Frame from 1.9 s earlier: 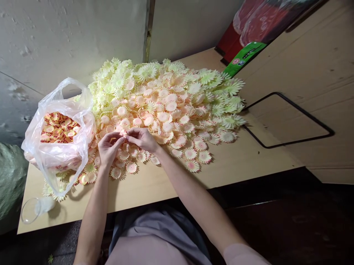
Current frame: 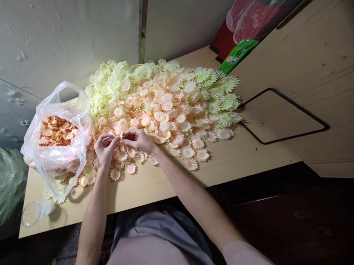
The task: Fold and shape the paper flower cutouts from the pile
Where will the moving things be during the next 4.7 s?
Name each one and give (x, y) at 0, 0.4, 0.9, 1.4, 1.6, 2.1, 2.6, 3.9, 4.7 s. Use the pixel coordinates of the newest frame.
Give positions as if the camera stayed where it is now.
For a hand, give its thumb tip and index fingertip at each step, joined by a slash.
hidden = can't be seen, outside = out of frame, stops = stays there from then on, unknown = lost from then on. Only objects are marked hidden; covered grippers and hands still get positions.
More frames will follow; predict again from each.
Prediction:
small stack of peach flower cutouts: (120, 138) (121, 137) (118, 138) (109, 137) (96, 138) (120, 137) (119, 137) (120, 136) (112, 137)
left hand: (118, 138)/(112, 138) (120, 140)/(113, 138) (118, 138)/(110, 141) (112, 136)/(104, 141) (102, 134)/(97, 136) (121, 139)/(116, 137) (119, 138)/(112, 139) (120, 139)/(114, 135) (114, 138)/(107, 141)

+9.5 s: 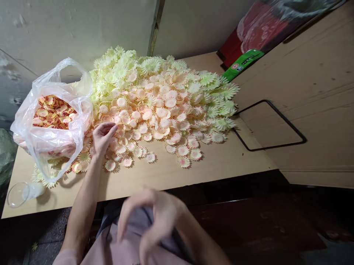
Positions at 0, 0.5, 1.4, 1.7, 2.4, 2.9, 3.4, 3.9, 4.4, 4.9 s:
small stack of peach flower cutouts: (116, 125) (118, 124) (124, 128) (125, 128) (123, 129) (119, 128) (110, 127) (115, 129) (117, 129) (121, 130)
left hand: (118, 128)/(115, 125) (117, 127)/(115, 125) (124, 133)/(120, 126) (125, 135)/(120, 127) (123, 132)/(119, 127) (117, 129)/(113, 128) (112, 126)/(107, 126) (116, 128)/(111, 129) (118, 129)/(112, 131) (121, 130)/(115, 130)

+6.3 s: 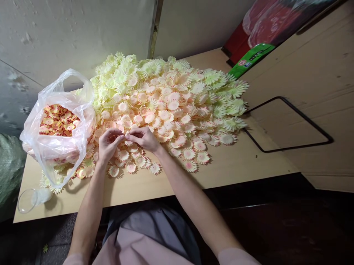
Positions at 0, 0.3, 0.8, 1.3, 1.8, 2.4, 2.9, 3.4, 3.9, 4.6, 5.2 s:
small stack of peach flower cutouts: (124, 135) (124, 136) (124, 136) (124, 135) (113, 132) (125, 132) (125, 133) (125, 133) (125, 135) hidden hidden
left hand: (125, 138)/(121, 134) (123, 136)/(119, 135) (123, 136)/(116, 135) (125, 138)/(117, 135) (114, 132)/(108, 133) (124, 137)/(120, 134) (124, 136)/(122, 133) (124, 137)/(124, 136) (119, 133)/(122, 136) (98, 157)/(95, 150) (98, 161)/(101, 151)
right hand: (126, 138)/(126, 140) (125, 139)/(124, 139) (126, 140)/(125, 139) (126, 137)/(125, 138) (130, 130)/(131, 134) (127, 137)/(127, 129) (127, 138)/(127, 129) (127, 136)/(128, 129) (127, 138)/(129, 132) (121, 140)/(122, 138) (123, 125)/(119, 115)

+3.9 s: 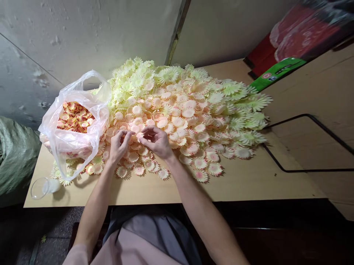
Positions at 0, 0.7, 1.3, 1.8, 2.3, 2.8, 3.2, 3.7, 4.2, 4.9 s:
stack of red-tipped flower cutouts: (90, 169) (90, 169) (90, 169) (90, 169) (91, 168) (92, 169) (103, 177) (94, 170) (98, 163) (105, 154)
pile of paper flowers: (176, 118) (176, 118) (176, 111) (177, 113) (177, 119) stops
left hand: (131, 133)/(133, 136) (109, 154)/(106, 147) (108, 158)/(111, 149) (89, 178)/(92, 168) (89, 174)/(92, 168) (95, 175)/(94, 167) (104, 182)/(102, 177) (99, 175)/(97, 168) (101, 165)/(108, 155) (107, 154)/(100, 150)
right hand: (139, 139)/(142, 133) (134, 140)/(134, 138) (135, 126)/(132, 116) (141, 151)/(136, 128) (120, 175)/(117, 161) (117, 153)/(105, 150) (125, 140)/(121, 133) (133, 170)/(133, 172) (140, 143)/(153, 153) (129, 144)/(126, 134)

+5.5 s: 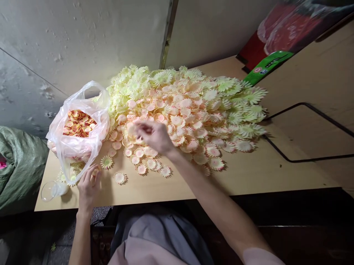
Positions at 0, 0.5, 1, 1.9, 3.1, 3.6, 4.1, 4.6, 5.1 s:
stack of red-tipped flower cutouts: (96, 171) (99, 171) (89, 173) (134, 131) (139, 129) (136, 129) stops
pink-edged paper flower: (120, 177) (118, 179) (134, 134) hidden hidden hidden hidden hidden hidden
left hand: (101, 173)/(100, 166) (99, 175)/(98, 168) (91, 179)/(90, 174) (135, 130)/(132, 131) (137, 136)/(134, 126) (134, 134)/(131, 130) (135, 135)/(133, 133) (141, 143)/(138, 125) (137, 140)/(134, 128)
right hand: (135, 131)/(133, 124) (121, 182)/(119, 183) (135, 139)/(128, 137) (138, 132)/(138, 138) (143, 128)/(147, 139) (140, 133)/(138, 127) (140, 134)/(140, 135) (138, 137)/(138, 134) (142, 131)/(139, 130)

